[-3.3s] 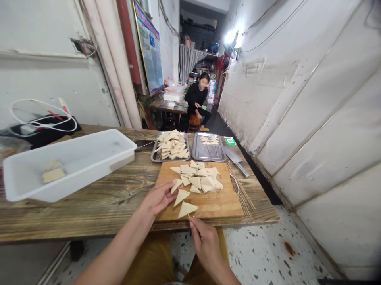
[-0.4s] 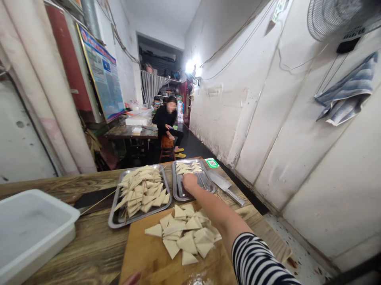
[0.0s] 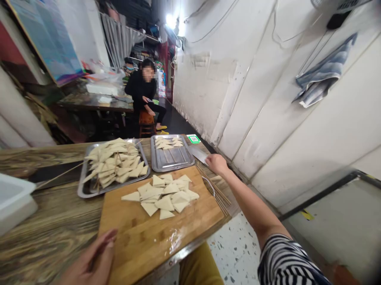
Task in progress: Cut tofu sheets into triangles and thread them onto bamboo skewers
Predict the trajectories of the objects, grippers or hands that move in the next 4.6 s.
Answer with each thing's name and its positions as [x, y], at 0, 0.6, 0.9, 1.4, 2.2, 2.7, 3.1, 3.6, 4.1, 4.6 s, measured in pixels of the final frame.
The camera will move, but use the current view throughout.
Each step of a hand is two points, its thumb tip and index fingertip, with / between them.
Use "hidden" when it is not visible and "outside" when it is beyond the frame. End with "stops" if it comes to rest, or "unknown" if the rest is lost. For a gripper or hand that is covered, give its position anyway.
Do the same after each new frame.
bamboo skewer: hidden hidden hidden [219, 186] [160, 241] [161, 245] [160, 244] [160, 244] [160, 247] [159, 247]
tofu triangle: hidden [161, 206] [162, 205] [145, 211] [130, 219] [135, 219] [136, 219] [139, 221] [143, 223] [144, 225]
right hand: [204, 163]/[206, 162] [223, 191]/[224, 193] [223, 191]/[224, 193] [224, 190]/[224, 189] [186, 259]/[179, 251] [186, 265]/[173, 261] [185, 264]/[172, 259] [184, 264]/[171, 260] [180, 270]/[167, 264] [178, 273]/[165, 266]

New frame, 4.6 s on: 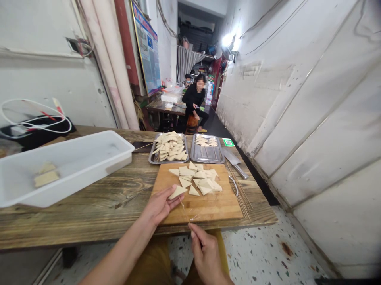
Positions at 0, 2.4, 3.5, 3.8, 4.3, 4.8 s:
bamboo skewer: [185, 210] [199, 205] [186, 210] stops
tofu triangle: [178, 192] [199, 207] [189, 215] stops
tofu triangle: hidden [182, 180] [175, 184] stops
left hand: [176, 188]/[177, 187] [179, 179]/[182, 178] [174, 181]/[176, 180] stops
right hand: [193, 234]/[185, 225] [205, 225]/[199, 219] [197, 232]/[190, 228] stops

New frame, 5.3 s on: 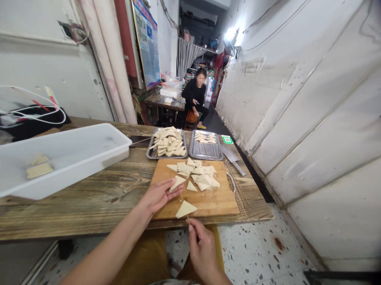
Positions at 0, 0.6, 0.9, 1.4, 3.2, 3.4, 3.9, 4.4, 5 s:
bamboo skewer: [183, 204] [182, 202] [183, 202] [185, 196] [188, 200] [186, 200] [183, 199] stops
tofu triangle: [186, 209] [185, 208] [185, 207] [186, 201] [189, 206] [187, 207] stops
tofu triangle: [177, 183] [177, 183] [177, 184] [181, 188] [184, 192] [183, 192] [180, 192] stops
tofu triangle: [173, 167] [173, 167] [173, 167] [173, 167] [172, 171] [168, 174] [174, 177] stops
left hand: [176, 181]/[178, 180] [177, 180]/[178, 179] [177, 181]/[178, 180] [181, 185]/[182, 184] [170, 173]/[170, 170] [167, 174]/[166, 170] [171, 177]/[172, 176] stops
right hand: [192, 229]/[186, 222] [191, 228]/[184, 220] [191, 227]/[184, 219] [192, 218]/[185, 212] [194, 226]/[187, 220] [194, 226]/[187, 219] stops

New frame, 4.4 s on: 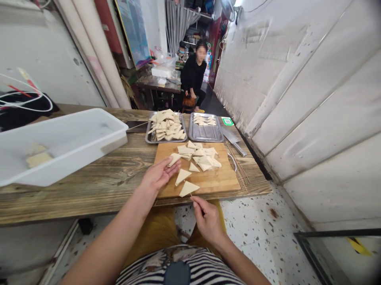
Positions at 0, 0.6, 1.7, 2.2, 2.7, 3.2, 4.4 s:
bamboo skewer: [186, 182] [187, 181] [186, 180] [184, 181] [185, 179] [187, 174] [187, 177]
tofu triangle: [189, 188] [190, 187] [189, 187] [187, 187] [188, 186] [189, 180] [189, 183]
tofu triangle: [182, 176] [184, 175] [183, 174] [181, 174] [182, 173] [184, 168] [184, 171]
right hand: [196, 204]/[189, 198] [197, 203]/[190, 197] [196, 203]/[189, 197] [194, 204]/[187, 197] [194, 203]/[187, 195] [195, 196]/[189, 190] [196, 199]/[189, 193]

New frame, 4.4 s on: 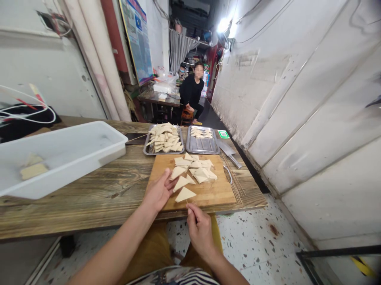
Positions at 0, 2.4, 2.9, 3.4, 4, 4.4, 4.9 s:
bamboo skewer: hidden hidden hidden [236, 177] [232, 180] [198, 197] [185, 190]
tofu triangle: hidden hidden hidden hidden [199, 174] [185, 170] [180, 174]
right hand: [190, 211]/[184, 206] [216, 139]/[219, 137] [243, 185]/[243, 187] [241, 185]/[242, 184] [232, 200]/[234, 202] [206, 213]/[207, 217] [192, 205]/[187, 196]

